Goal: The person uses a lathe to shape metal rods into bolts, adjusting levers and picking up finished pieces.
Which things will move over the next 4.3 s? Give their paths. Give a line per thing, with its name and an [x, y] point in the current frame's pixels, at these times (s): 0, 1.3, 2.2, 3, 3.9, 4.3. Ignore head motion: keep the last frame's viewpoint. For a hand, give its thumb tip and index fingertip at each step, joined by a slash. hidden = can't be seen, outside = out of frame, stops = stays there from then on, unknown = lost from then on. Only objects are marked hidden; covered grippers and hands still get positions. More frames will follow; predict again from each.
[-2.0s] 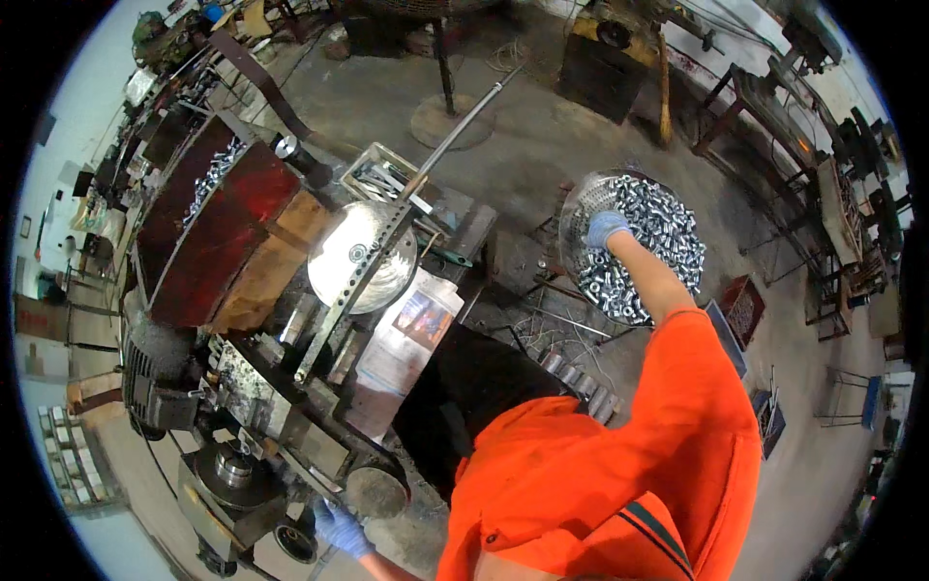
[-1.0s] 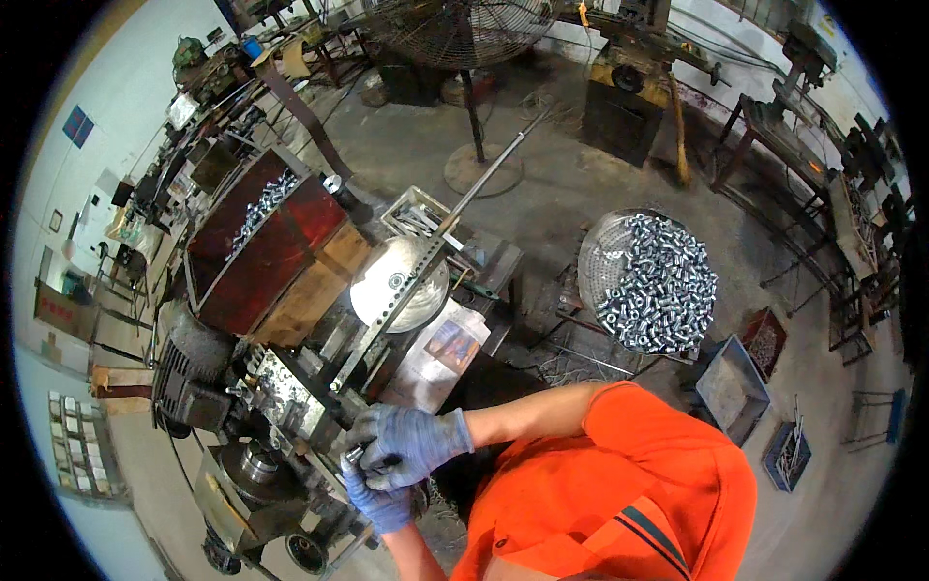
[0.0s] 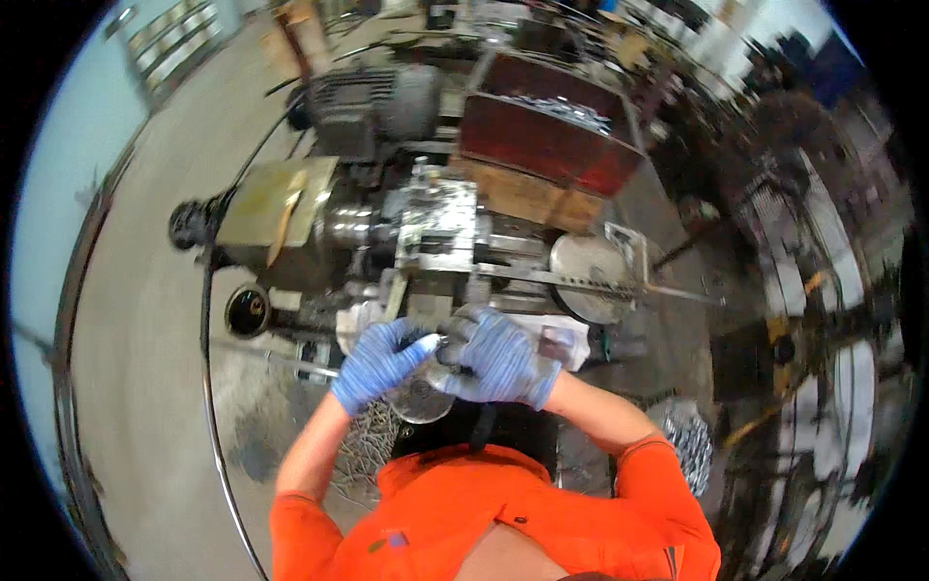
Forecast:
wooden-handled brush: [286, 218] [286, 218] [286, 218] [372, 237] [286, 229] [290, 224]
long curved collet lever: [208, 385] [207, 397] [163, 378] [178, 398] stops
steel carriage feed lever with disc: [682, 295] [682, 295] [682, 295] [682, 295] [688, 295] [694, 315]
small steel bolt blank: [437, 341] hidden [378, 221] stops
left hand: [436, 340]/[432, 336] [226, 451]/[219, 460] [181, 325]/[166, 311] [369, 252]/[362, 243] [250, 270]/[236, 246] [288, 376]/[286, 378]
right hand: [438, 382]/[450, 362] [351, 257]/[371, 236] [433, 228]/[446, 220] [569, 344]/[571, 341] [653, 283]/[658, 279] [672, 315]/[687, 303]

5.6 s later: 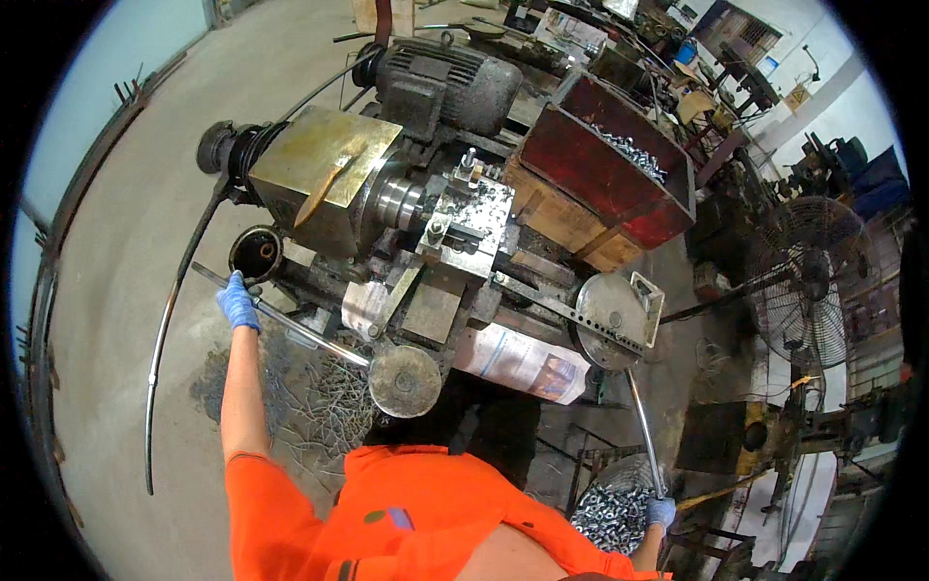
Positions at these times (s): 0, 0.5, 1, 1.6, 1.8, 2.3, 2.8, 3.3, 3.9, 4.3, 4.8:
right hand: [652, 498]/[660, 502] [648, 501]/[658, 504] [648, 501]/[657, 503] [647, 503]/[654, 507] [646, 503]/[655, 506] [641, 505]/[652, 507] [640, 509]/[651, 512] [639, 507]/[648, 513] [639, 505]/[646, 513] [636, 512]/[645, 517] [636, 512]/[642, 520]

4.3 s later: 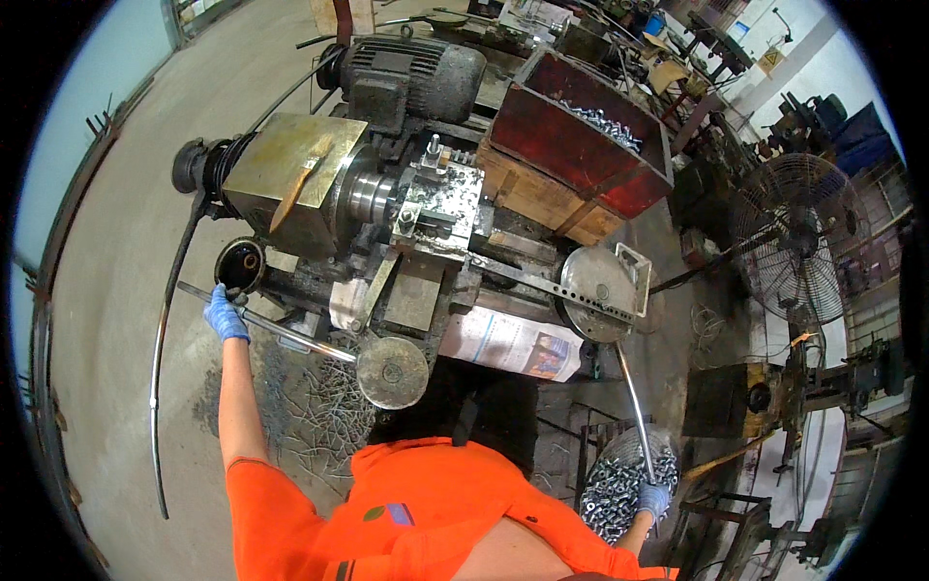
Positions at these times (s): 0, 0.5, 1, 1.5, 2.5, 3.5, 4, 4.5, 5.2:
steel carriage feed lever with disc: [637, 411] [636, 409] [635, 410] [634, 410] [675, 364] [675, 315] stops
small steel bolt blank: hidden hidden hidden hidden hidden hidden hidden [562, 434] [411, 213]
left hand: [218, 284]/[223, 286] [219, 284]/[224, 286] [219, 284]/[223, 286] [218, 284]/[223, 286] [220, 290]/[227, 292] [249, 312]/[253, 313] [282, 331]/[274, 328] [289, 339]/[285, 337] [153, 307]/[149, 302]
right hand: [645, 484]/[656, 488] [645, 484]/[653, 491] [642, 485]/[652, 492] [641, 487]/[650, 492] [679, 365]/[690, 365] [486, 293]/[495, 268] [536, 478]/[552, 478] [554, 434]/[563, 433] [393, 220]/[402, 204]

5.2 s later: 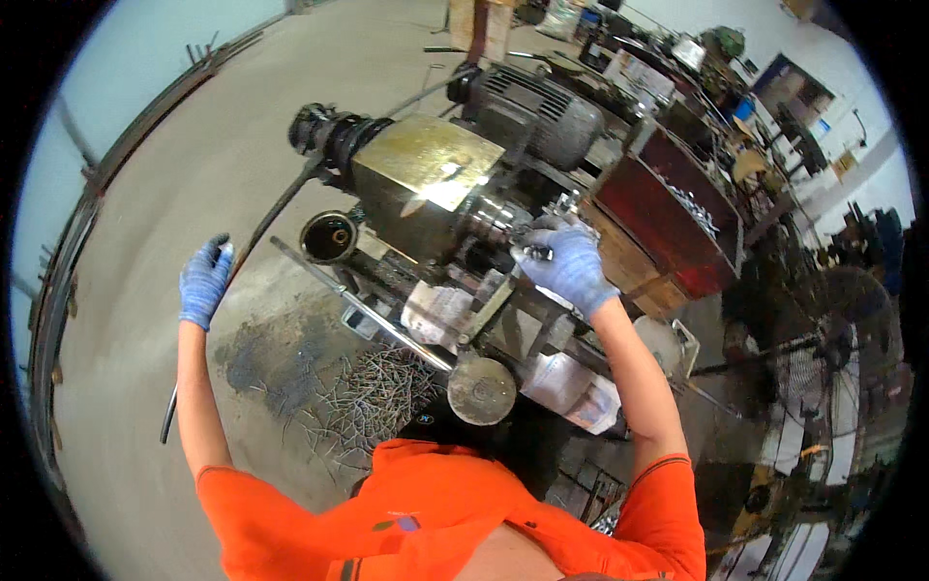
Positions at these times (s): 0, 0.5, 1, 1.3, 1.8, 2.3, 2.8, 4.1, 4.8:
wooden-handled brush: [438, 180] [438, 180] [438, 180] [438, 180] [427, 188] [505, 247] [458, 211] hidden [430, 181]
long curved collet lever: [226, 283] [251, 318] [257, 320] [258, 298] [263, 307] stops
small steel bolt blank: [539, 253] [530, 244] [521, 236] stops
left hand: [231, 251]/[226, 244] [266, 310]/[253, 327] [277, 323]/[259, 327] [272, 312]/[249, 292] [421, 206]/[408, 172] [496, 260]/[497, 246] [442, 230]/[444, 213] [395, 299]/[386, 290] [418, 305]/[411, 299]
right hand: [521, 254]/[529, 241] [490, 242]/[508, 241] [506, 241]/[530, 241] [621, 235]/[631, 240] [590, 374]/[598, 362] [602, 428]/[606, 422] [612, 436]/[616, 431] [656, 501]/[654, 507] [669, 468]/[668, 464]

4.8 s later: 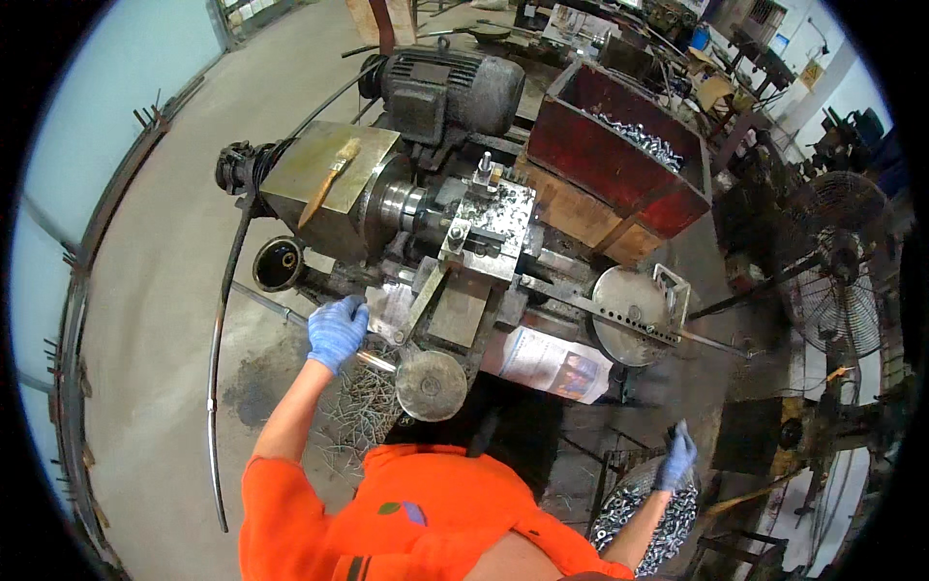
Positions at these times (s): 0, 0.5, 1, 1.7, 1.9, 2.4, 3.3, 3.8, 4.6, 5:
long curved collet lever: [215, 349] [212, 309] [225, 330] [218, 338] [216, 357] [182, 313] [190, 327] stops
steel carriage feed lever with disc: [716, 344] [716, 344] [716, 344] [716, 344] [716, 344] [716, 344] [716, 344] [714, 346] [681, 430] [675, 432]
left hand: [367, 306]/[362, 302] [235, 294]/[233, 284] [223, 337]/[223, 333] [224, 349]/[217, 341] [225, 379]/[215, 373] [169, 344]/[165, 330] [323, 332]/[318, 327] [270, 307]/[269, 305] [258, 278]/[263, 281] [258, 277]/[263, 279]
right hand: [679, 430]/[679, 425] [443, 261]/[454, 229] [427, 248]/[450, 231] [393, 215]/[419, 207] [392, 226]/[413, 199] [398, 232]/[420, 212] [652, 307]/[659, 307] [707, 361]/[726, 345] [689, 494]/[695, 496] [678, 501]/[687, 506]

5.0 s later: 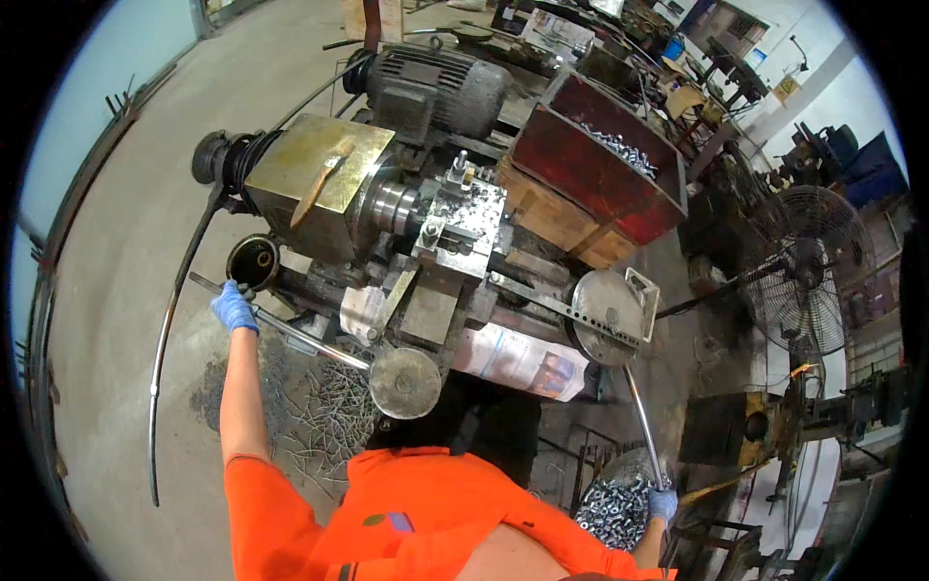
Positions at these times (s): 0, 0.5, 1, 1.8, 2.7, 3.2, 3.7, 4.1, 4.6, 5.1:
right hand: [653, 491]/[662, 495] [652, 493]/[661, 498] [651, 496]/[659, 498] [645, 498]/[654, 502] [642, 500]/[656, 505] [640, 503]/[650, 508] [636, 505]/[647, 510] [633, 506]/[644, 511] [635, 506]/[645, 512] [632, 475]/[644, 477]

